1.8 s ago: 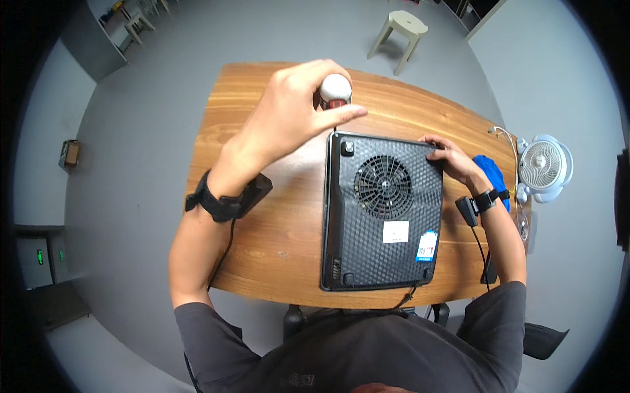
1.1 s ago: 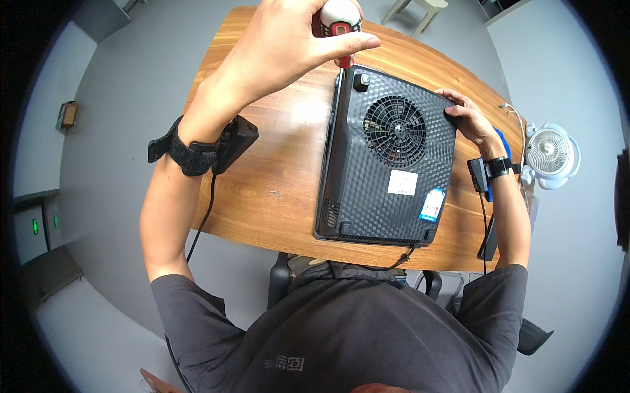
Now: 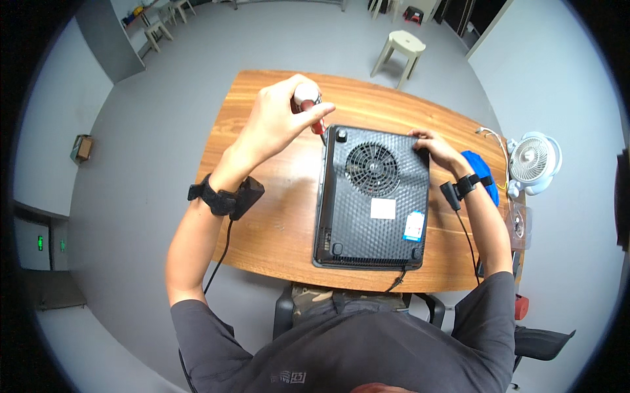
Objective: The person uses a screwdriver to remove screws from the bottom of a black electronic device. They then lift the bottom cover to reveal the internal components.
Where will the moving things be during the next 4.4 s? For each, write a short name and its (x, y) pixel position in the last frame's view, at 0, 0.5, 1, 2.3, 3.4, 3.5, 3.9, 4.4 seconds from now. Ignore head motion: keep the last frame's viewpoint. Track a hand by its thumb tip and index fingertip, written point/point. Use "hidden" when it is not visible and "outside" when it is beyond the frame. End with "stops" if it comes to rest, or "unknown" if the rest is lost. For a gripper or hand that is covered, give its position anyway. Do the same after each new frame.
red and black screwdriver with white cap: (312, 111) (327, 104) (346, 128) (376, 234) (368, 218) (362, 210) (343, 208) (327, 209)
left hand: (327, 108)/(315, 100) (343, 103)/(330, 97) (364, 130)/(352, 116) (334, 243)/(335, 227) (370, 236)/(364, 225) (369, 233)/(361, 223) (352, 228)/(349, 221) (343, 227)/(339, 221)
right hand: (413, 146)/(405, 137) (398, 144)/(399, 134) (351, 164)/(355, 142) (360, 249)/(369, 230) (394, 242)/(393, 214) (408, 231)/(412, 207) (408, 248)/(414, 235) (409, 243)/(418, 235)

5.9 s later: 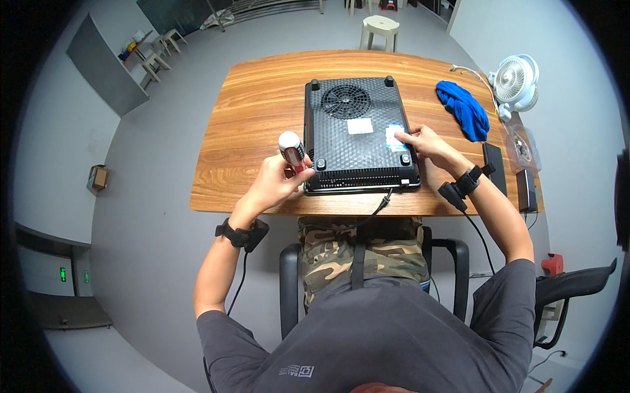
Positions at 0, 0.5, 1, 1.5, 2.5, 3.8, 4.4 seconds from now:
left hand: (310, 173)/(306, 168) (308, 174)/(305, 170) (313, 176)/(304, 167) (308, 168)/(304, 148) (305, 150)/(300, 138) (294, 147)/(294, 142) (302, 153)/(295, 145)
right hand: (393, 135)/(400, 143) (393, 135)/(400, 142) (393, 135)/(404, 144) (394, 134)/(402, 146) (394, 136)/(404, 145) (390, 126)/(387, 134) (392, 125)/(385, 131)

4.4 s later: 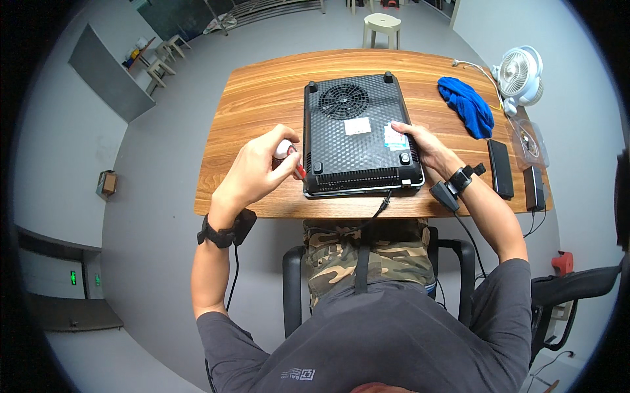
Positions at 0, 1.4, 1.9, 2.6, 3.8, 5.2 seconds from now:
red and black screwdriver with white cap: (293, 161) (294, 165) (289, 164) (283, 165) (265, 153) (270, 147)
left hand: (298, 155)/(290, 147) (302, 167)/(301, 150) (294, 160)/(281, 152) (293, 157)/(273, 153) (256, 125)/(248, 135) (263, 120)/(257, 130)
right hand: (392, 123)/(386, 130) (393, 124)/(386, 129) (393, 124)/(385, 129) (393, 123)/(386, 128) (391, 121)/(384, 129) (388, 137)/(398, 131)

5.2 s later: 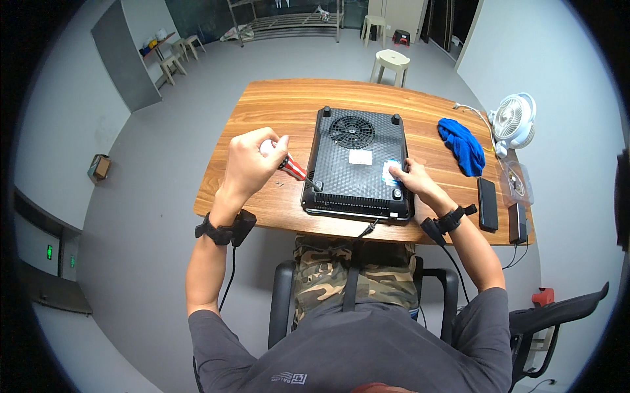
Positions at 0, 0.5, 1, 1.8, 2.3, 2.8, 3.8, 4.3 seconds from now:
red and black screwdriver with white cap: (287, 164) (317, 155) (321, 151) (322, 157) (323, 159) (324, 161) (311, 171) (311, 169)
left hand: (286, 139)/(277, 147) (323, 131)/(309, 135) (336, 140)/(322, 138) (301, 209)/(296, 207) (299, 209)/(295, 207) (296, 209)/(295, 203) stops
right hand: (388, 169)/(397, 165) (391, 169)/(400, 152) (315, 170)/(325, 154) (307, 164)/(315, 162) (310, 165)/(317, 166) (310, 167)/(316, 169) (298, 181)/(308, 174) (296, 180)/(307, 171)

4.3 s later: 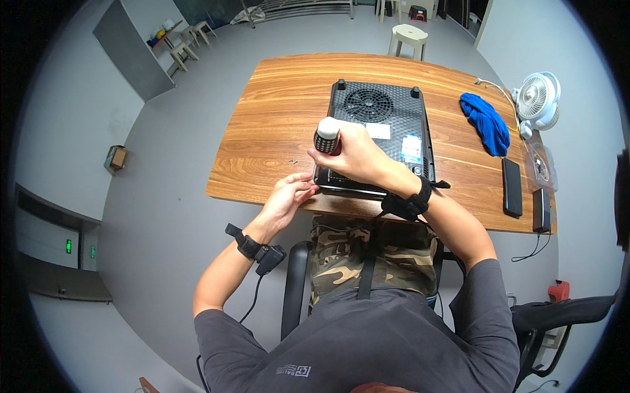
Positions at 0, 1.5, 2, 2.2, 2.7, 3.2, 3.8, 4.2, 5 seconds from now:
red and black screwdriver with white cap: (326, 141) (326, 142) (325, 143) (327, 142) (330, 142) (330, 142) (352, 107) (380, 92) (399, 61)
left hand: (309, 184)/(311, 175) (311, 179)/(307, 177) (311, 179)/(308, 178) (310, 178)/(308, 177) (314, 177)/(314, 175) (316, 175)/(314, 170) (284, 159)/(281, 156) (287, 163)/(285, 161) (339, 101)/(328, 90)
right hand: (309, 153)/(321, 143) (309, 154)/(323, 145) (309, 155)/(322, 146) (310, 155)/(323, 145) (312, 152)/(326, 143) (314, 151)/(328, 142) (331, 114)/(340, 115) (363, 95)/(371, 96) (383, 61)/(390, 66)

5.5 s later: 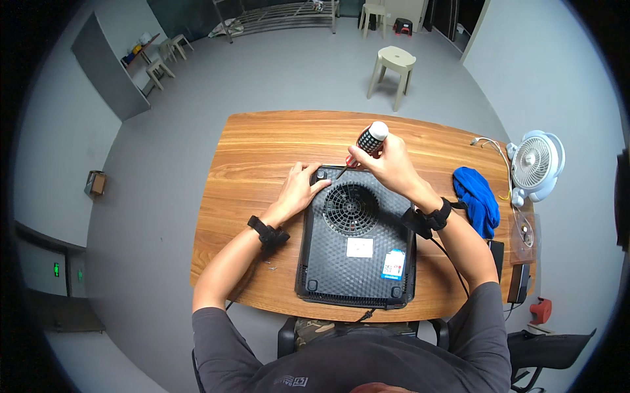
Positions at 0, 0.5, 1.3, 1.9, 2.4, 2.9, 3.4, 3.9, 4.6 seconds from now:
red and black screwdriver with white cap: (367, 144) (354, 129) (349, 127) (340, 129) (333, 132) stops
right hand: (350, 148)/(358, 149) (338, 133)/(347, 132) (331, 132)/(341, 130) (322, 135)/(336, 131) (317, 141)/(331, 133) (316, 141)/(332, 133) (316, 140)/(331, 135) (316, 141)/(331, 136) (324, 146)/(330, 133)

